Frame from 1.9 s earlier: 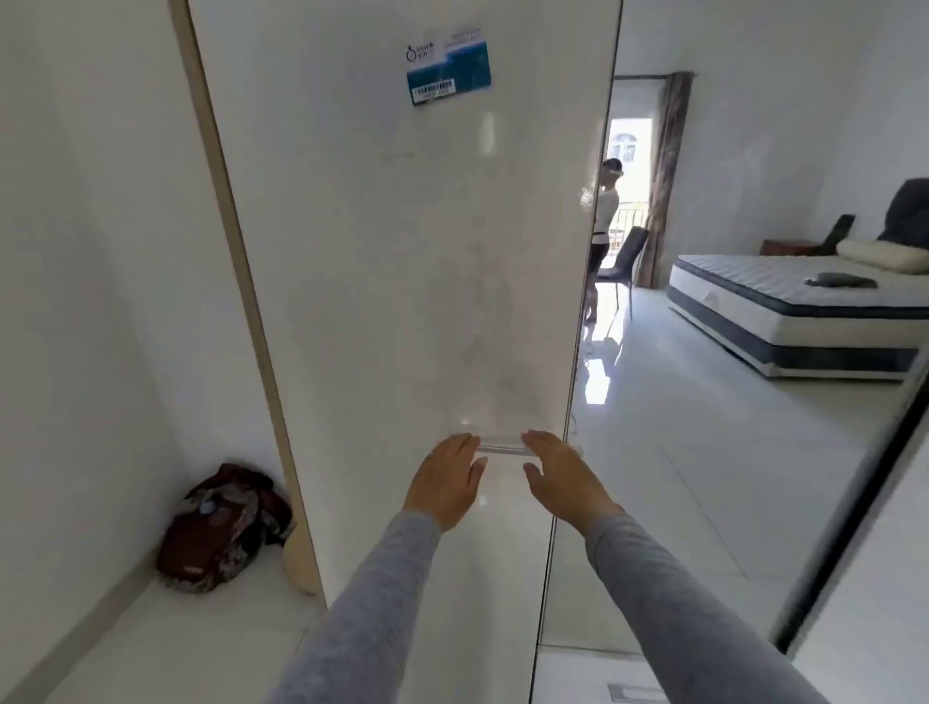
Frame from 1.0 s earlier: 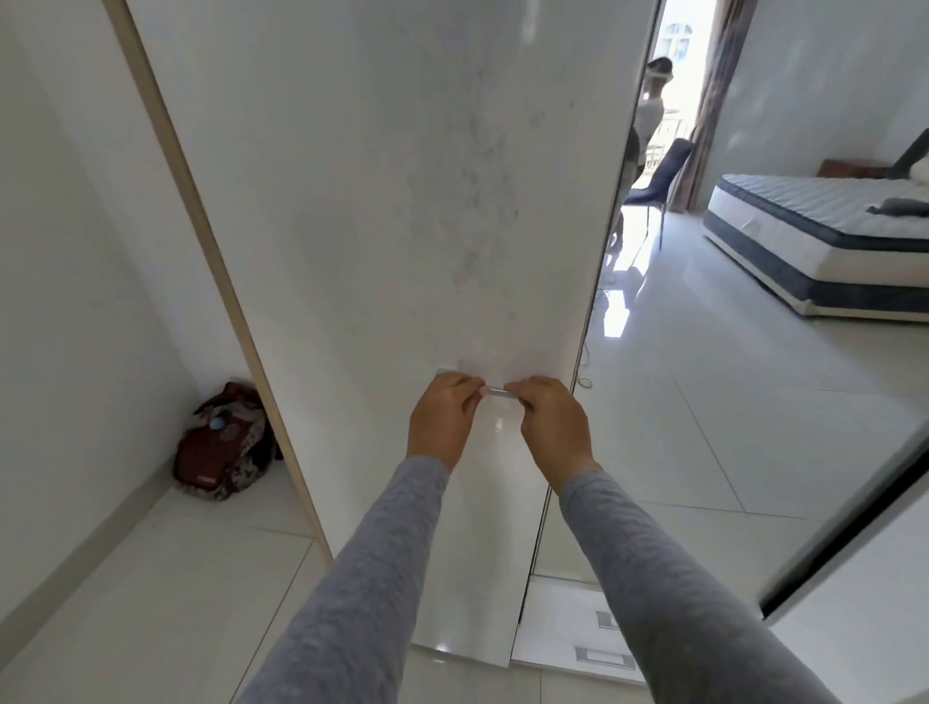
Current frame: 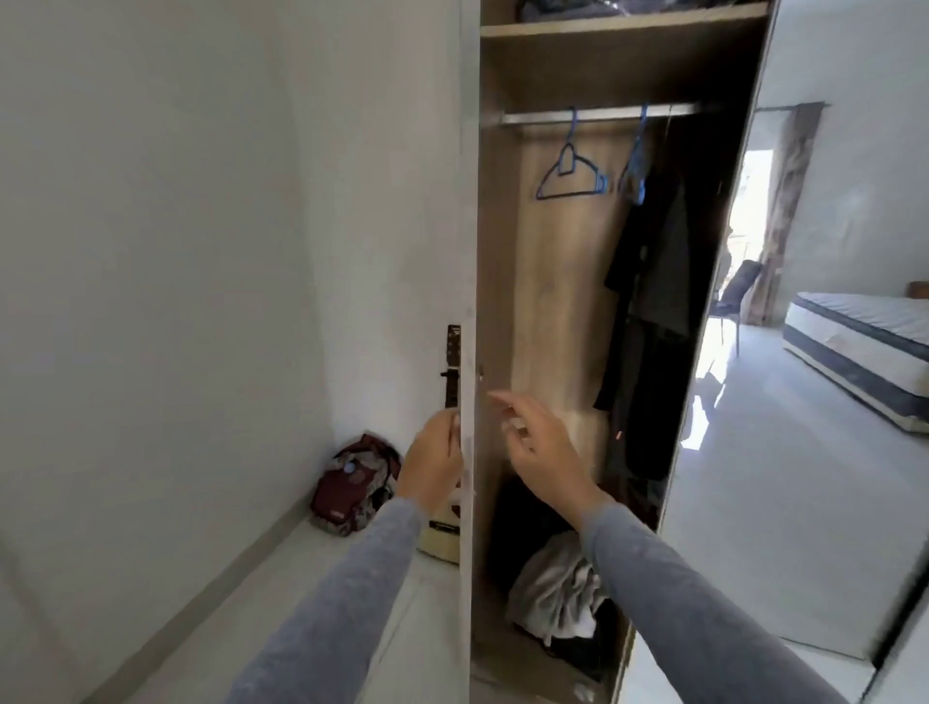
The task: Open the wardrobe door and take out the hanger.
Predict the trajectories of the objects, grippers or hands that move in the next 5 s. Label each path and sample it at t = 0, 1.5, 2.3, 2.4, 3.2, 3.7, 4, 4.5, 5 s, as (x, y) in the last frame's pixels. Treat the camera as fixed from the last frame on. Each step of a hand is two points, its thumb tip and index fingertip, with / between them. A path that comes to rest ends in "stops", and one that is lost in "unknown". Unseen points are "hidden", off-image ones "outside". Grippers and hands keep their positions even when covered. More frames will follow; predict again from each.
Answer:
white wardrobe door: (469, 348) (380, 218) (509, 223) stops
mirrored wardrobe door: (827, 348) (827, 348) (827, 348) (827, 348) (870, 290) outside outside outside outside
left hand: (457, 418)/(469, 429) (341, 229)/(335, 183) (670, 295)/(658, 277) (697, 291)/(694, 282) (724, 339)/(734, 345) (855, 404)/(848, 392) outside outside outside
right hand: (503, 424)/(484, 395) (376, 324)/(362, 280) (681, 286)/(669, 268) (692, 287)/(685, 265) (734, 299)/(744, 298) (893, 337)/(877, 322) outside outside outside

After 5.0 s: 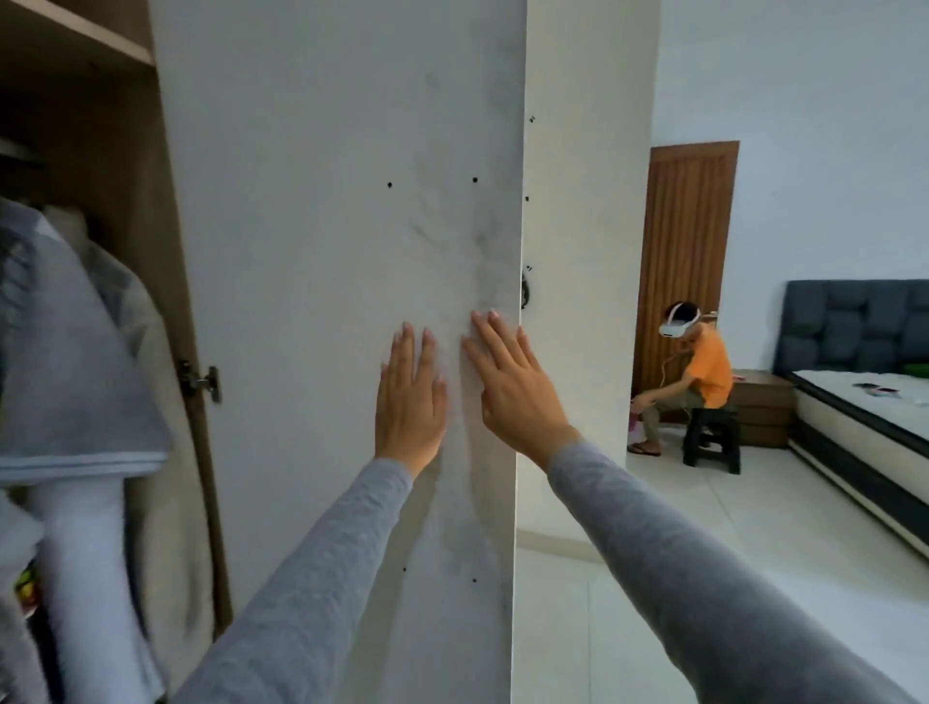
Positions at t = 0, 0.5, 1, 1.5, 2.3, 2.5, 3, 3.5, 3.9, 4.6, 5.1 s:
mirrored wardrobe door: (356, 363) (355, 351) (372, 346) (365, 311) hidden hidden hidden hidden hidden hidden hidden
left hand: (435, 372)/(420, 330) (431, 372)/(422, 330) (388, 381)/(390, 347) (54, 384)/(32, 327) unknown
right hand: (495, 382)/(473, 345) (468, 376)/(460, 332) (447, 383)/(431, 339) (121, 336)/(95, 279) unknown

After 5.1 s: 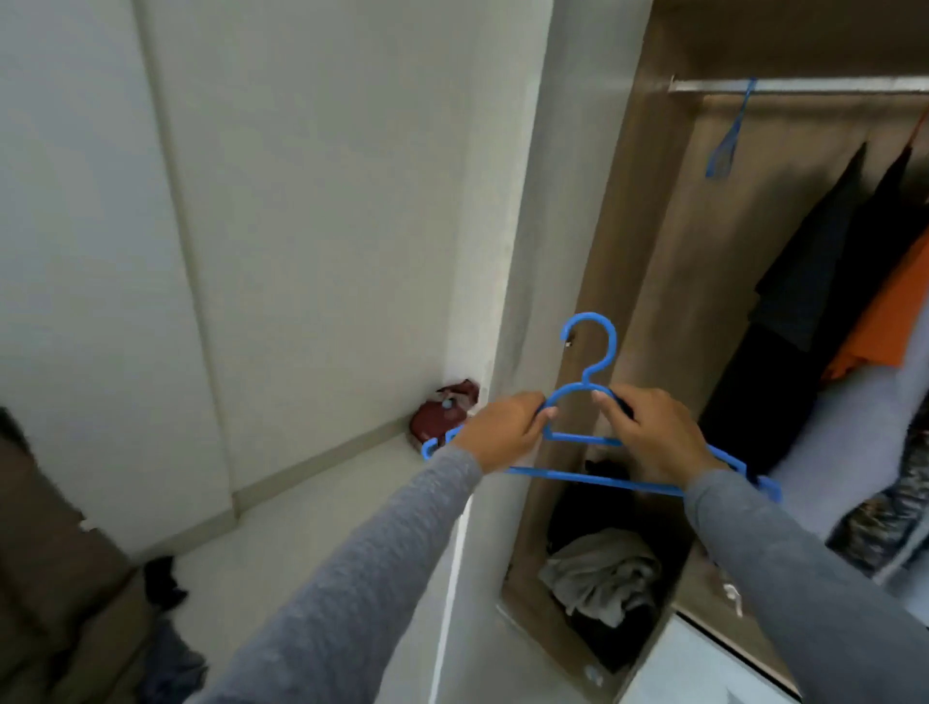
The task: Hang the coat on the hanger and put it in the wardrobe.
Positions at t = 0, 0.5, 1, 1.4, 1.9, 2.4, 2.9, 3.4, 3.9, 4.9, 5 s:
blue plastic hanger: (584, 428) (198, 472) outside outside outside outside outside outside outside outside outside
brown jacket with patches: (58, 595) (58, 595) (58, 595) (58, 595) (58, 595) outside outside outside outside outside outside
left hand: (548, 409)/(536, 420) (109, 468)/(101, 492) outside outside outside outside outside outside outside outside outside
right hand: (597, 392)/(620, 421) (184, 445)/(205, 465) outside outside outside outside outside outside outside outside outside

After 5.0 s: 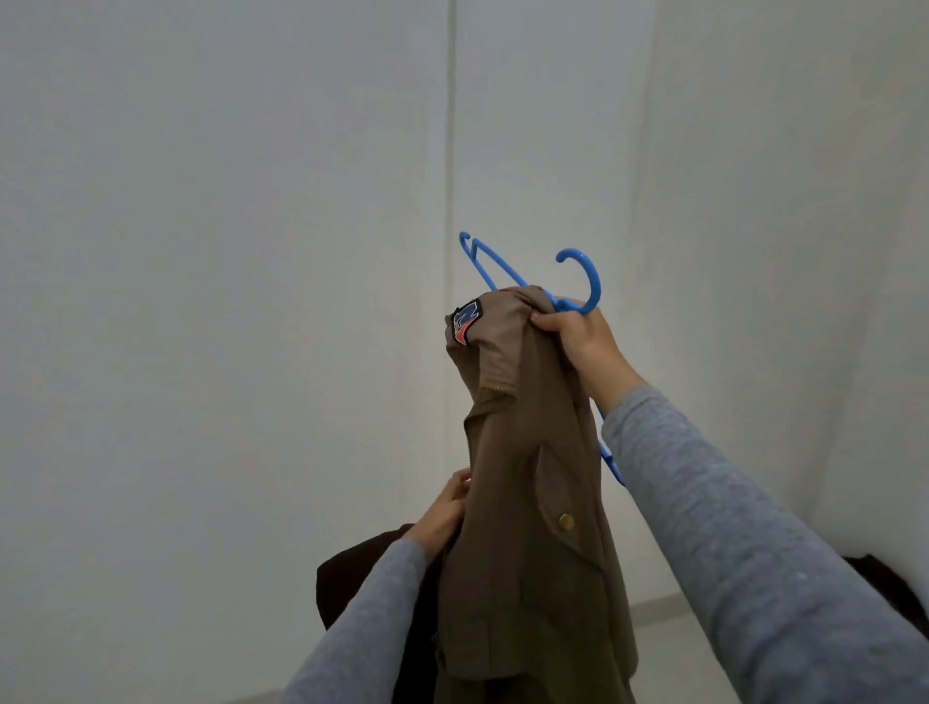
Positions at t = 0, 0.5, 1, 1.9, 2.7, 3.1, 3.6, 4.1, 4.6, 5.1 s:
blue plastic hanger: (559, 308) (602, 318) (551, 432) (496, 515) (515, 528) (500, 538) (458, 551) (458, 576) (483, 567) (435, 514)
brown jacket with patches: (530, 501) (549, 520) (430, 566) (430, 626) (440, 624) (441, 630) (434, 666) (438, 689) (451, 685) (397, 635)
left hand: (486, 494)/(487, 478) (430, 513)/(445, 514) (373, 358)/(384, 366) (407, 389)/(412, 402) (466, 466)/(461, 453) (436, 445)/(445, 442) (394, 484)/(407, 476) (371, 519)/(387, 516) (378, 534)/(386, 536) (320, 462)/(335, 453)
right hand: (531, 317)/(526, 308) (574, 323)/(572, 313) (534, 389)/(531, 413) (502, 464)/(502, 499) (504, 463)/(494, 502) (500, 466)/(492, 502) (453, 555)/(446, 544) (445, 547)/(462, 522) (491, 521)/(484, 514) (515, 571)/(512, 569)

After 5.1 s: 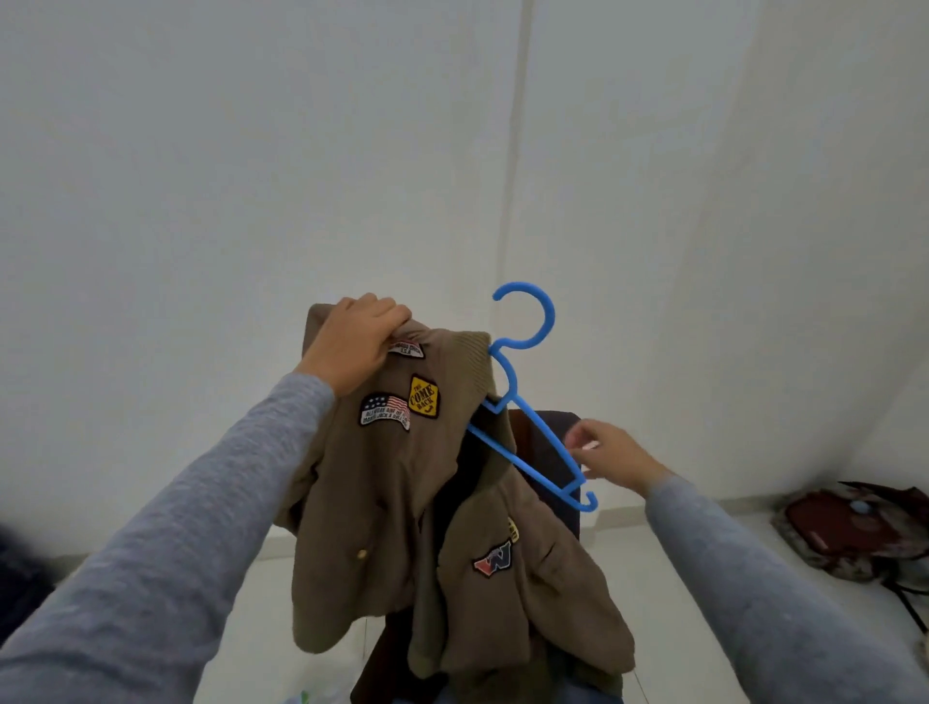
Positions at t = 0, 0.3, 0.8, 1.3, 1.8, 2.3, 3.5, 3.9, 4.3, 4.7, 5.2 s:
blue plastic hanger: (496, 395) (509, 408) (488, 425) (502, 379) (535, 368) (547, 378) (507, 406) (554, 388) (578, 388) (577, 394) (562, 377)
brown jacket with patches: (443, 501) (446, 511) (464, 528) (472, 512) (481, 511) (490, 531) (480, 554) (514, 529) (531, 526) (528, 529) (520, 516)
left hand: (386, 334)/(399, 328) (404, 326)/(422, 320) (377, 369)/(389, 368) (377, 334)/(392, 330) (412, 332)/(421, 326) (412, 398)/(366, 366) (476, 406)/(467, 374) (452, 384)/(445, 367) (469, 360)/(472, 369) (494, 338)/(510, 343) (530, 336)/(501, 363)
right hand: (568, 456)/(565, 454) (483, 467)/(463, 457) (540, 424)/(555, 398) (629, 443)/(627, 431) (583, 294)/(579, 295) (554, 276)/(570, 312) (518, 290)/(543, 328) (586, 261)/(598, 291) (602, 257)/(616, 291) (598, 261)/(622, 291) (594, 242)/(596, 274)

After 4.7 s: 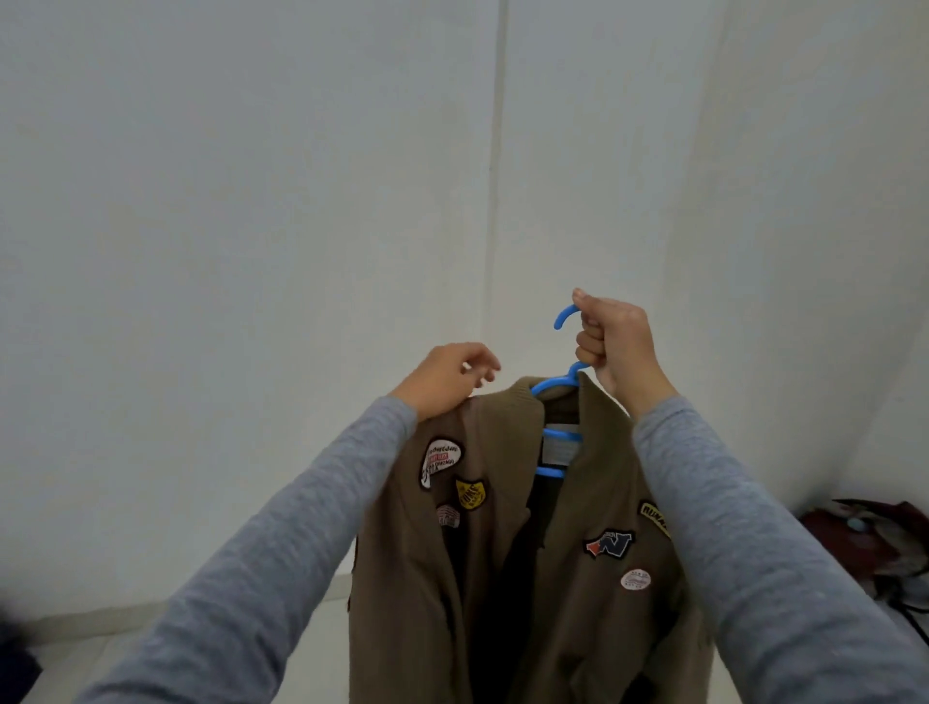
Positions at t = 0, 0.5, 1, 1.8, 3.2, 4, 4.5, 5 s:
blue plastic hanger: (562, 418) (547, 403) (499, 369) (437, 339) (558, 411) (566, 429) (609, 468) outside
brown jacket with patches: (523, 552) (514, 539) (482, 517) (453, 502) (517, 560) (505, 565) (568, 619) (824, 699)
left hand: (483, 369)/(498, 373) (515, 365)/(490, 393) (469, 330)/(438, 361) (387, 302)/(356, 355) (433, 456)/(394, 399) (409, 380)/(403, 394) (538, 438)/(522, 460) (848, 421)/(800, 436)
right hand: (573, 295)/(596, 321) (568, 279)/(572, 307) (563, 321)/(564, 319) (611, 350)/(603, 367) (548, 271)/(550, 299) (562, 290)/(561, 312) (600, 330)/(603, 359) outside

